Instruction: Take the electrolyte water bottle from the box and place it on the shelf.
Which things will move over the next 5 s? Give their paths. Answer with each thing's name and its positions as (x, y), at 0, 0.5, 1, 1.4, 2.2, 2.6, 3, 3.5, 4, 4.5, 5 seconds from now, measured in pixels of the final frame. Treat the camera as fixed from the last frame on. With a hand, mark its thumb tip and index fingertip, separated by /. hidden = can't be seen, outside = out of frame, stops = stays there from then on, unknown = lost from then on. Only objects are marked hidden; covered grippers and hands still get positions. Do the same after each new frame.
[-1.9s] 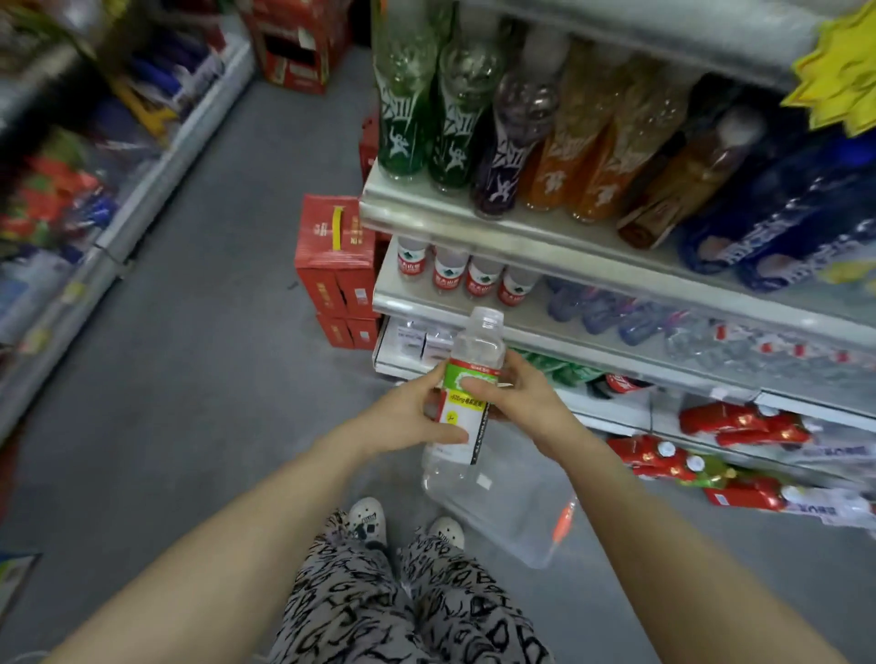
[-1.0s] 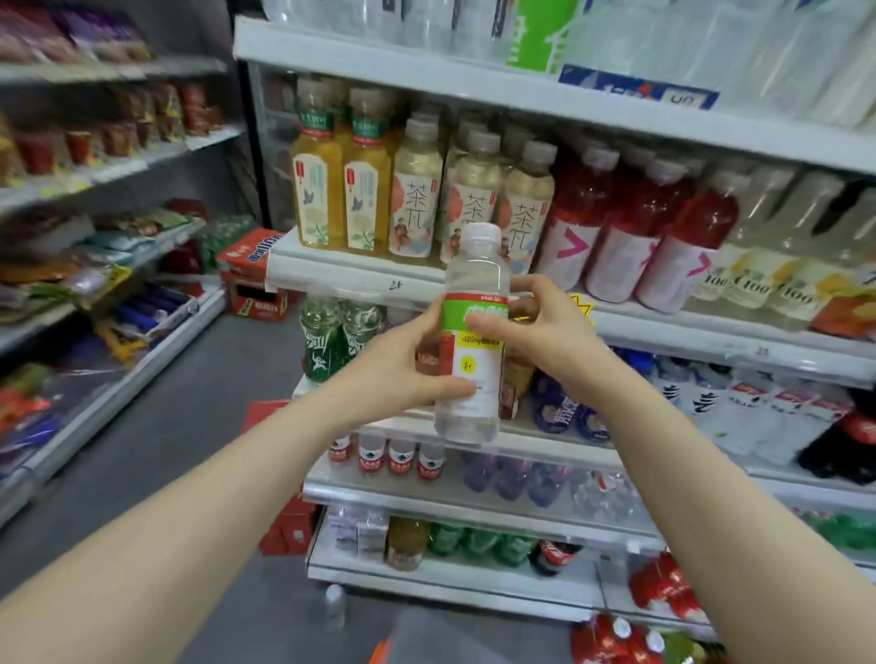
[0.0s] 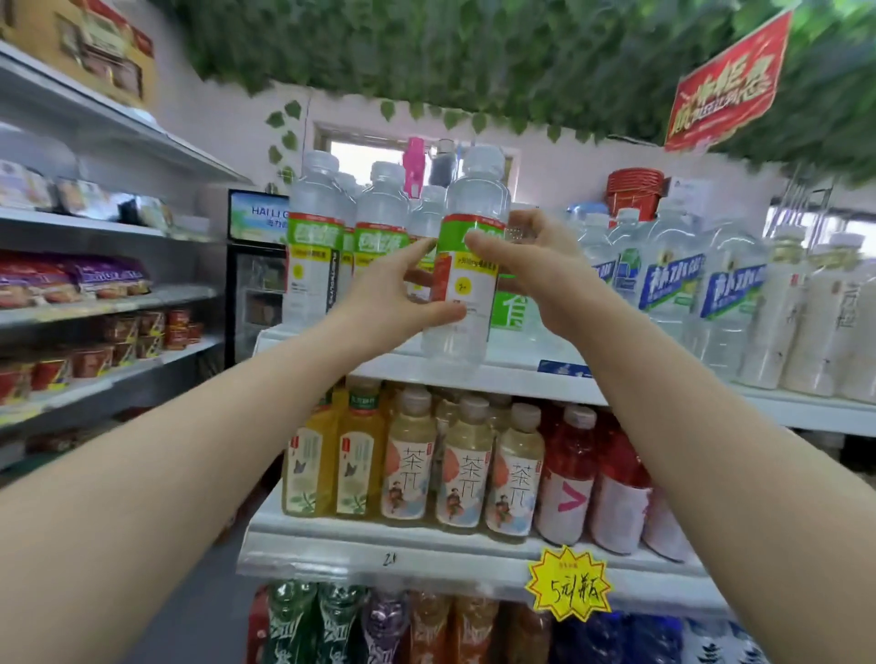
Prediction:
clear electrolyte water bottle with green label: (468, 260) (449, 253) stops
left hand: (471, 307)/(443, 231) (430, 335)/(425, 283) (425, 349)/(421, 295) (422, 348)/(415, 292) (388, 388)/(395, 364) (333, 659)/(342, 629) outside outside outside outside outside
right hand: (459, 243)/(492, 225) (437, 249)/(470, 225) (431, 310)/(450, 271) (414, 302)/(456, 274) (439, 361)/(448, 338) (377, 655)/(377, 638) outside outside outside outside outside

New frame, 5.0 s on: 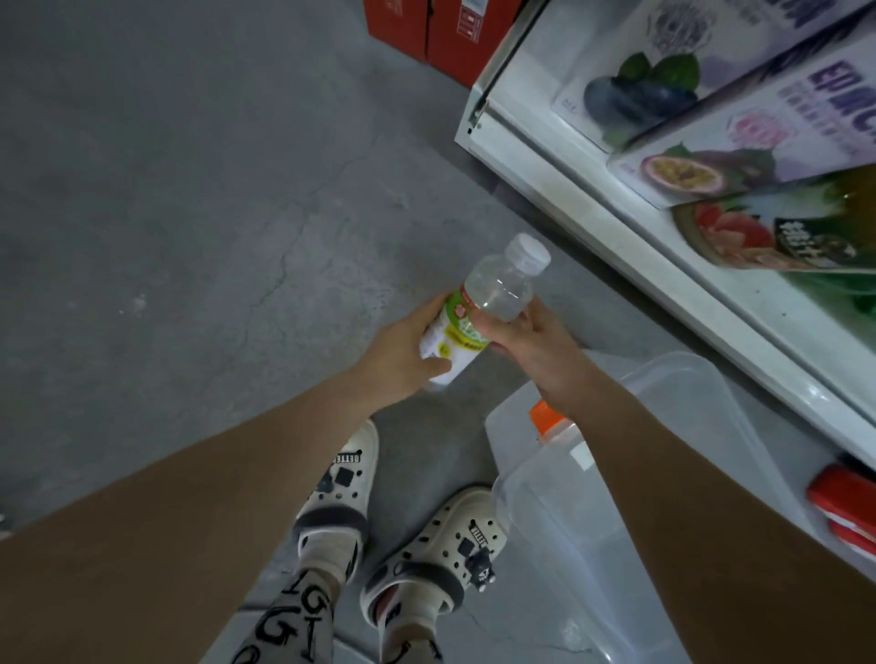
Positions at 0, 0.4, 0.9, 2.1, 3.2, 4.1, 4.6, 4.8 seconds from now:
clear electrolyte water bottle with green label: (478, 312) (489, 430) hidden hidden hidden hidden hidden hidden
left hand: (447, 366)/(454, 294) (475, 499)/(479, 404) unknown
right hand: (473, 324)/(477, 300) (490, 400)/(479, 385) unknown

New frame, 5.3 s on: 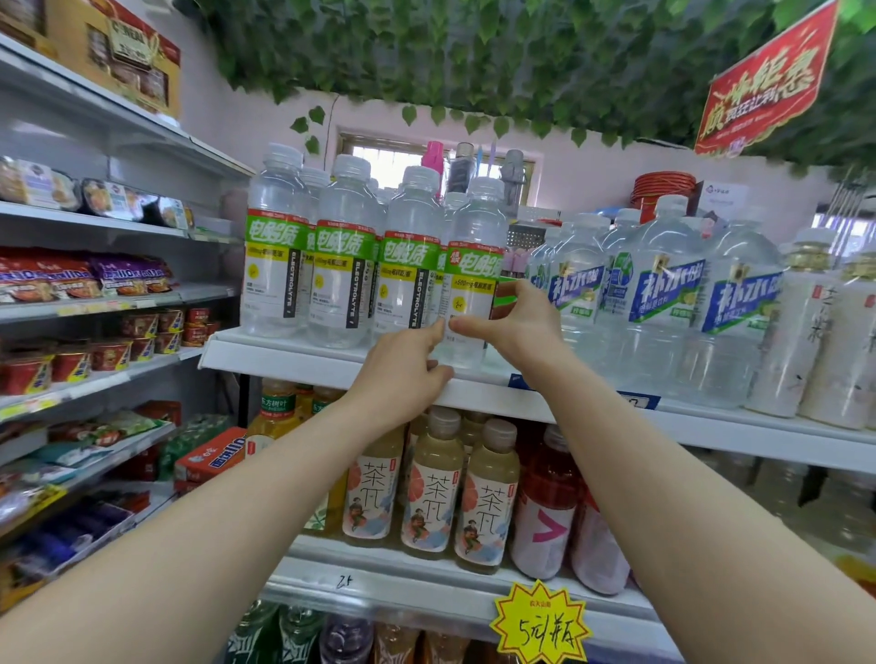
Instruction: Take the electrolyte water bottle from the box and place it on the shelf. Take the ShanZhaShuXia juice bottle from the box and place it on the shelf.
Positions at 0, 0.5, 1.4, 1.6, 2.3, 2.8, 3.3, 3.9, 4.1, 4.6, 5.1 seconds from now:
left hand: (450, 364)/(443, 310) (456, 363)/(453, 316) outside outside outside outside outside outside outside outside outside
right hand: (448, 320)/(490, 293) (484, 326)/(517, 284) outside outside outside outside outside outside outside outside outside

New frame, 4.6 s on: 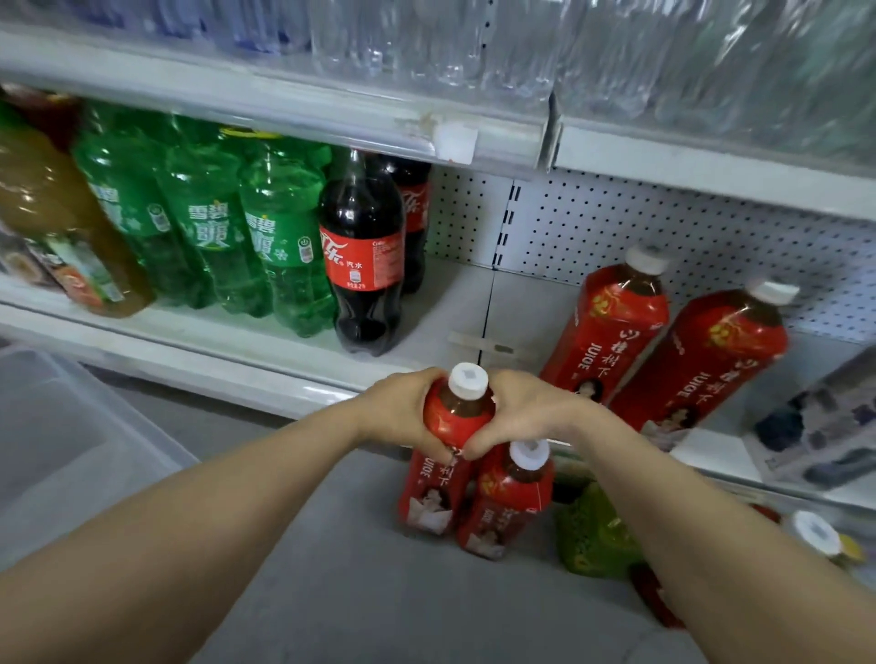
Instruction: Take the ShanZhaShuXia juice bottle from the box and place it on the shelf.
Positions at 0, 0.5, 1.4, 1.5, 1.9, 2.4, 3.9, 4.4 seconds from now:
red ShanZhaShuXia juice bottle: (443, 455) (455, 318) (441, 305) stops
red ShanZhaShuXia juice bottle: (505, 501) (505, 501) (505, 501) (505, 501) (505, 501) (505, 501) (516, 387) (524, 329)
left hand: (453, 462)/(458, 383) (460, 295)/(447, 248) (447, 298)/(432, 230) (445, 300)/(429, 229) (445, 301)/(418, 234) (486, 466)/(481, 394) (518, 448)/(508, 371) (521, 389)/(513, 314)
right hand: (464, 456)/(452, 405) (461, 279)/(479, 224) (450, 290)/(470, 231) (451, 292)/(470, 232) (447, 298)/(477, 239) (511, 448)/(523, 391) (534, 373)/(536, 300) (522, 329)/(539, 247)

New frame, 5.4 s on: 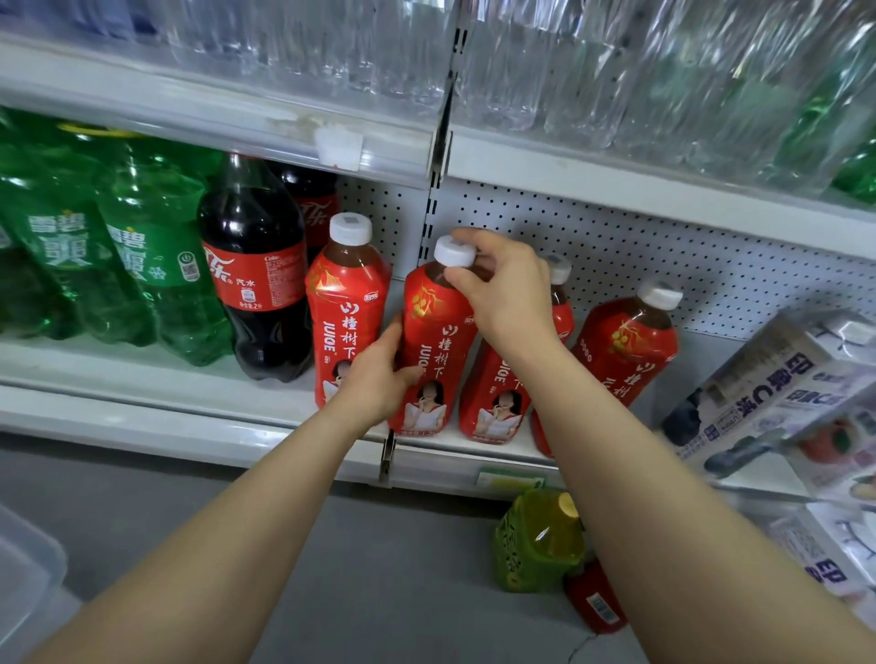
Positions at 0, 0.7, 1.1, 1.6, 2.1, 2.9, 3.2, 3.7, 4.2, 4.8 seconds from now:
red ShanZhaShuXia juice bottle: (600, 596) (600, 596) (600, 596) (600, 596) (672, 574) (659, 553) (685, 558) (785, 445) (722, 412) (695, 375)
left hand: (418, 368)/(410, 319) (427, 381)/(410, 337) (497, 467)/(504, 438) (657, 537)/(654, 469) (709, 619)/(677, 503) (681, 579)/(660, 489) (713, 588)/(690, 483) (789, 473)/(773, 375) (700, 423)/(691, 366) (693, 428)/(657, 356)
right hand: (450, 270)/(454, 231) (473, 282)/(467, 241) (556, 390)/(539, 378) (734, 504)/(703, 456) (709, 576)/(685, 506) (694, 573)/(672, 484) (710, 587)/(693, 495) (801, 471)/(809, 378) (728, 441)/(740, 353) (708, 426)/(710, 373)

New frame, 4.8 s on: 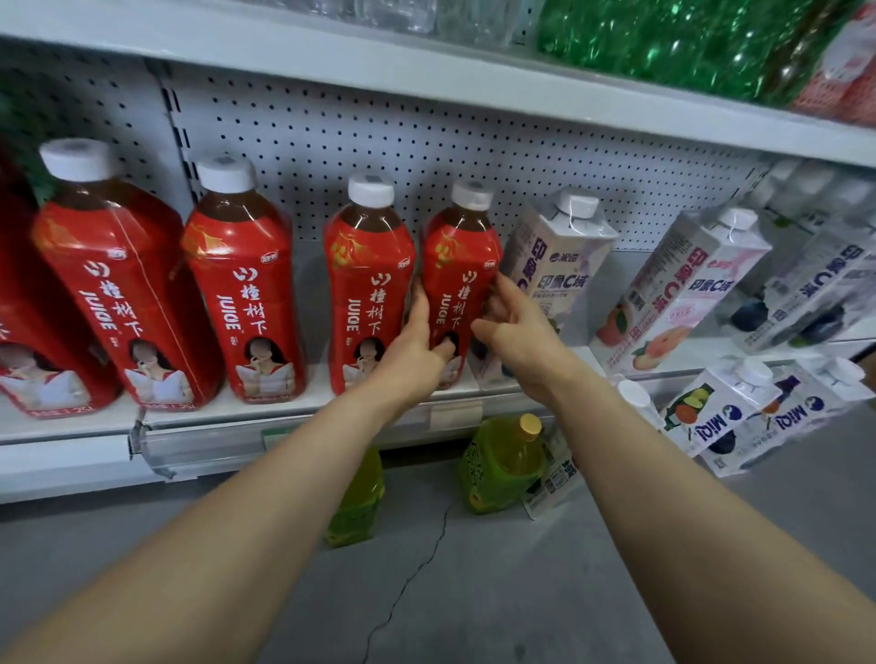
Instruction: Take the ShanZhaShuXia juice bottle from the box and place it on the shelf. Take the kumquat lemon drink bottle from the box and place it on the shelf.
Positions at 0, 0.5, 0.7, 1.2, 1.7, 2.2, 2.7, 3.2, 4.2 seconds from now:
green kumquat lemon drink bottle: (356, 498) (356, 498) (356, 498) (356, 498) (349, 486) (351, 497) (359, 525) (362, 521) outside
left hand: (459, 336)/(418, 267) (466, 363)/(426, 286) (463, 368)/(429, 285) (361, 414)/(365, 371) (359, 493)/(338, 417) (343, 510)/(332, 455) (318, 508)/(339, 475) (362, 574)/(341, 494) (426, 610)/(431, 556)
right hand: (476, 331)/(479, 276) (485, 370)/(481, 302) (470, 368)/(479, 296) (415, 450)/(422, 403) (359, 530)/(366, 441) (386, 520)/(370, 457) (405, 547)/(388, 491) (392, 558)/(368, 467) (476, 577)/(453, 627)

